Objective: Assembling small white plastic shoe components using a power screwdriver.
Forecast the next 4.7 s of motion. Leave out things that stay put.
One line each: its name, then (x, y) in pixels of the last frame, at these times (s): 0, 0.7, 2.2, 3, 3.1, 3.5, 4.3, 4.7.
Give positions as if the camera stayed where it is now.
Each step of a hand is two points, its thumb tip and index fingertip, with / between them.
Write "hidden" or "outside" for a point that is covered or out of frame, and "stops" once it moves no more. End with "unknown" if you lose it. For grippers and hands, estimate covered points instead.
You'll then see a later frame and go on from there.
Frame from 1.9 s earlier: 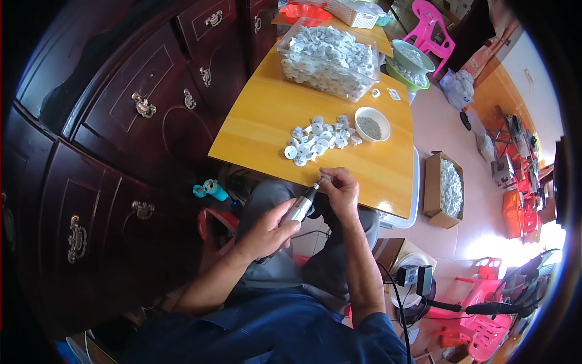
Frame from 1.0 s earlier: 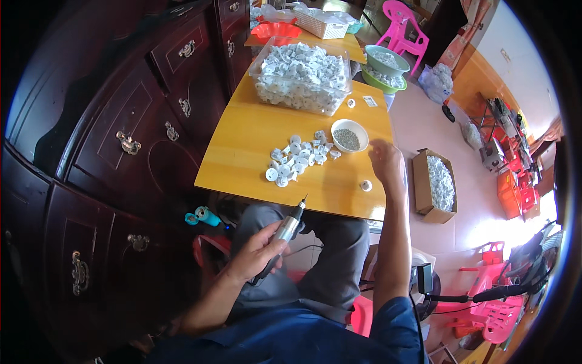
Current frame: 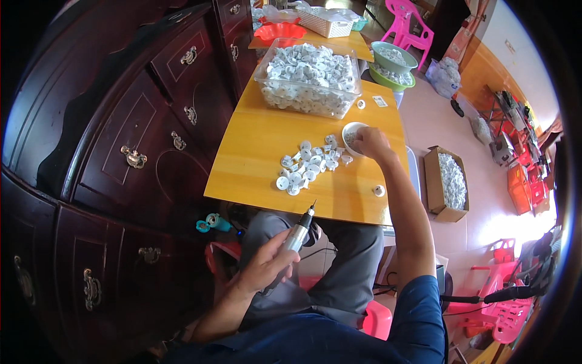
silver and black power screwdriver: (295, 238) (300, 241) (305, 244) (301, 245) (301, 243) (296, 242) (298, 240) (303, 242)
round white plastic shoe component: (346, 159) (346, 159) (346, 159) (346, 159) (346, 159) (346, 159) (350, 167) (341, 194)
left hand: (295, 252)/(299, 231) (299, 256)/(303, 233) (304, 262)/(307, 236) (302, 262)/(304, 234) (302, 261)/(303, 233) (298, 258)/(300, 230) (300, 257)/(302, 230) (305, 258)/(304, 232)
right hand: (356, 145)/(358, 141) (367, 141)/(365, 140) (333, 203)/(331, 201) (340, 192)/(332, 186) (350, 180)/(343, 175) (359, 154)/(359, 148) (348, 164)/(347, 160) (339, 190)/(340, 182)

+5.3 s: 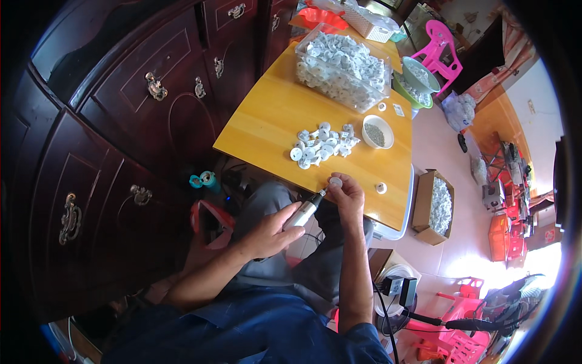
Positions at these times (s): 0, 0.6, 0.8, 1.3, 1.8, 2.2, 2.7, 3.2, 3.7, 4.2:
round white plastic shoe component: (335, 183) (332, 184) (332, 185) (333, 188) (332, 189) (362, 191) (378, 187) stops
left hand: (303, 231)/(302, 206) (303, 229)/(303, 206) (302, 229)/(302, 206) (301, 228)/(304, 208) (300, 227)/(305, 210) (294, 216)/(307, 210) stops
right hand: (333, 184)/(332, 176) (329, 185)/(330, 177) (329, 186)/(329, 178) (328, 188)/(329, 180) (327, 188)/(328, 181) (357, 191)/(360, 182) (389, 194)/(394, 183) (375, 134)/(376, 133) (372, 137)/(374, 137) (371, 133)/(370, 132)

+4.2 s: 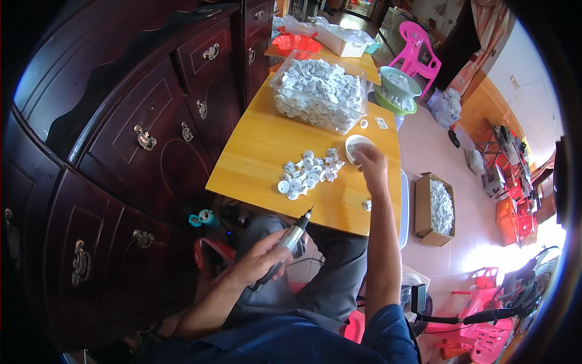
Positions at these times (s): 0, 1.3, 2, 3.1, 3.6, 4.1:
round white plastic shoe component: hidden (331, 176) (331, 175) (340, 195) (334, 199) (324, 206)
tiny metal screw: hidden (323, 211) (316, 200) (320, 203) (319, 205) (317, 212)
left hand: (290, 249)/(296, 233) (298, 258)/(302, 235) (293, 255)/(293, 228) (296, 255)/(297, 230) stops
right hand: (355, 153)/(355, 151) (329, 205)/(327, 202) (333, 171)/(338, 173) (334, 192)/(339, 189) (333, 195)/(331, 187) (321, 206)/(319, 198)

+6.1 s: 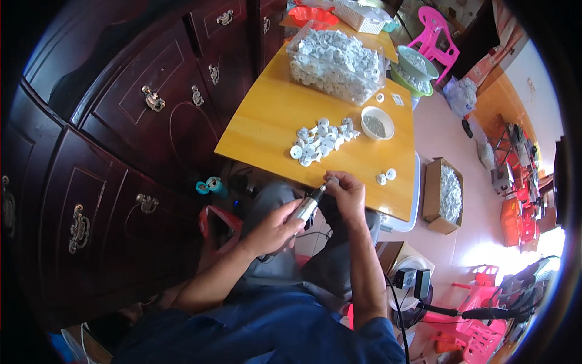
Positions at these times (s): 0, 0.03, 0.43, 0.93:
round white plastic shoe component: (333, 181) (333, 181) (342, 180) (386, 186)
right hand: (328, 182)/(327, 174) (328, 181)/(327, 174) (338, 182)/(338, 173) (388, 190)/(392, 175)

